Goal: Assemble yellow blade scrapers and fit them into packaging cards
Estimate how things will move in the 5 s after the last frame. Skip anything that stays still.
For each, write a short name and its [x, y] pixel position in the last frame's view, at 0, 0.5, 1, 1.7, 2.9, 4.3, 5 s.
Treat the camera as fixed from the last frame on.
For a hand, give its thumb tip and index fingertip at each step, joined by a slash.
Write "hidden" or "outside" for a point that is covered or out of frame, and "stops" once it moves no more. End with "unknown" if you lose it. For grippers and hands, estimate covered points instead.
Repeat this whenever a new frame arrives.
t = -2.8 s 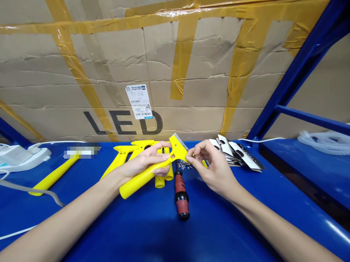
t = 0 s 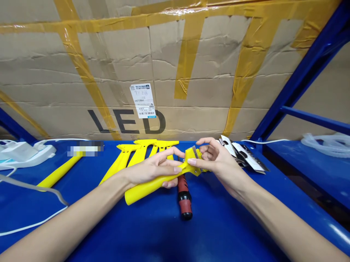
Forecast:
yellow blade scraper: [166, 179] [146, 166] [134, 172] [139, 181] [150, 189] stops
red and black screwdriver: [184, 192] [183, 192] [199, 168] [214, 166] [218, 160] [217, 158] [216, 157]
left hand: [184, 168]/[184, 161] [162, 148]/[162, 138] [151, 150]/[150, 140] [159, 156]/[154, 146] [172, 160]/[160, 154] stops
right hand: [186, 160]/[195, 147] [176, 188]/[181, 187] [188, 172]/[188, 165] [214, 169]/[213, 162] [232, 148]/[235, 155] [233, 150]/[228, 151] [234, 153]/[228, 149]

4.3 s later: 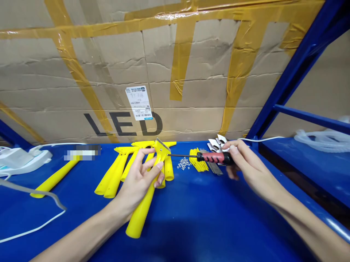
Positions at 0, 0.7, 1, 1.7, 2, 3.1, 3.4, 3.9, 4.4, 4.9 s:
left hand: [168, 161]/[156, 154] [167, 161]/[156, 155] [167, 162]/[157, 156] [166, 161]/[156, 155] [166, 161]/[156, 155] [165, 161]/[156, 156] [166, 162]/[158, 156] [169, 167]/[164, 161] [169, 165]/[161, 157] [175, 163]/[161, 156]
right hand: [227, 148]/[223, 150] [228, 151]/[223, 148] [227, 149]/[224, 151] [226, 150]/[223, 151] [226, 149]/[222, 152] [219, 153]/[220, 157] [225, 149]/[228, 153] [224, 158]/[228, 154] [220, 158]/[227, 155] [234, 145]/[228, 150]

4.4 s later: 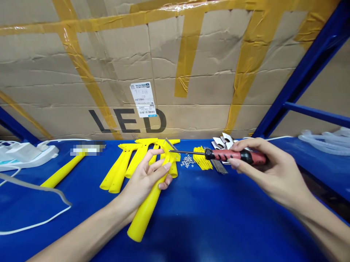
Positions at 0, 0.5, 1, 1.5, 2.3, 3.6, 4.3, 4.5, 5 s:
red and black screwdriver: [221, 155] [228, 156] [233, 154] [227, 155] [228, 153] [223, 155] [225, 156] [225, 152] [225, 157]
left hand: [175, 162]/[166, 155] [182, 161]/[166, 153] [182, 162]/[168, 153] [179, 161]/[165, 151] [181, 162]/[168, 154] [178, 162]/[167, 154] stops
right hand: [228, 156]/[235, 154] [243, 143]/[236, 148] [247, 148]/[243, 145] [241, 155]/[239, 149] [242, 150]/[236, 148] [241, 152]/[234, 147] [241, 147]/[233, 150] [242, 147]/[236, 150] [239, 145]/[232, 152]

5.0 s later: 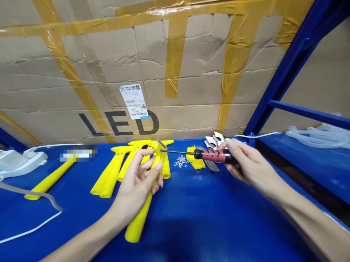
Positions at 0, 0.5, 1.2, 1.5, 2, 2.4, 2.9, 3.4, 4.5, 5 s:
yellow blade scraper: [147, 192] [142, 189] [141, 165] [141, 152] [147, 159] [172, 158] [183, 163] [171, 152] [168, 127] [175, 131]
red and black screwdriver: [210, 155] [207, 154] [202, 161] [180, 173] [174, 183] [178, 182] stops
black and white packaging card: hidden hidden hidden hidden hidden [234, 143] [236, 145] [223, 141] [203, 151] [197, 144]
left hand: [166, 162]/[155, 155] [163, 160]/[154, 151] [156, 140]/[152, 130] [155, 131]/[152, 123] [163, 136]/[158, 127] [196, 138]/[195, 138] [203, 145]/[202, 143] [182, 131]/[190, 139] [170, 114]/[172, 108] [175, 119]/[171, 116]
right hand: [225, 143]/[220, 150] [217, 146]/[218, 155] [198, 156]/[193, 151] [179, 176]/[173, 178] [174, 169]/[173, 174] [228, 135]/[225, 139] [234, 148]/[229, 136] [228, 135]/[225, 128] [198, 150]/[205, 156] [198, 149]/[192, 146]

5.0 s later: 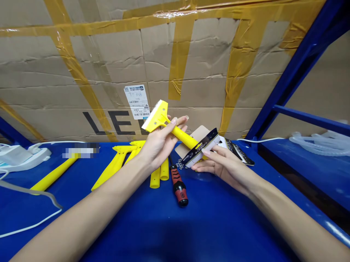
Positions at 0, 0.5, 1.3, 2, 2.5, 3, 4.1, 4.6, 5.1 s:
yellow blade scraper: [178, 132] [190, 139] [171, 150] [77, 160] [86, 170] [70, 173] stops
black and white packaging card: [199, 147] [199, 150] [186, 115] [123, 135] [114, 152] [120, 151] [95, 151] stops
yellow blade scraper: [111, 172] [111, 172] [111, 172] [111, 172] [111, 172] [111, 172] [114, 175] [121, 171] [116, 170]
left hand: [178, 120]/[175, 118] [178, 117]/[178, 111] [162, 133]/[174, 145] [63, 161]/[62, 161] [78, 167]/[70, 168] [84, 156]/[82, 154] [113, 167]/[120, 159] [112, 164]/[122, 160] [127, 155]/[124, 156]
right hand: [200, 152]/[194, 149] [199, 156]/[198, 153] [178, 119]/[181, 117] [90, 134]/[94, 136] [95, 148]/[100, 145] [93, 143]/[94, 141] [152, 155]/[150, 157] [135, 154]/[132, 157] [141, 154]/[138, 156]

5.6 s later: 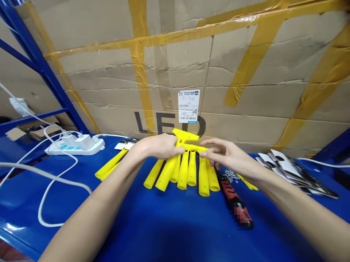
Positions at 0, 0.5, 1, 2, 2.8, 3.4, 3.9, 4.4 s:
yellow blade scraper: [171, 162] [214, 165] [216, 162] [215, 165] [215, 164] [215, 165] [217, 167] [220, 170]
metal scraper blade: hidden hidden hidden [262, 177] [263, 178] [265, 178] [274, 178] [262, 182]
left hand: [182, 151]/[175, 154] [231, 171]/[223, 169] [243, 167]/[233, 162] [238, 170]/[229, 165] [238, 169]/[230, 164] [239, 170]/[230, 166] [241, 173]/[233, 170] [244, 176]/[236, 174]
right hand: [200, 153]/[198, 147] [250, 166]/[245, 154] [282, 174]/[277, 171] [275, 181]/[264, 171] [274, 180]/[263, 169] [281, 179]/[267, 166] [262, 174]/[276, 180] [262, 178]/[263, 165]

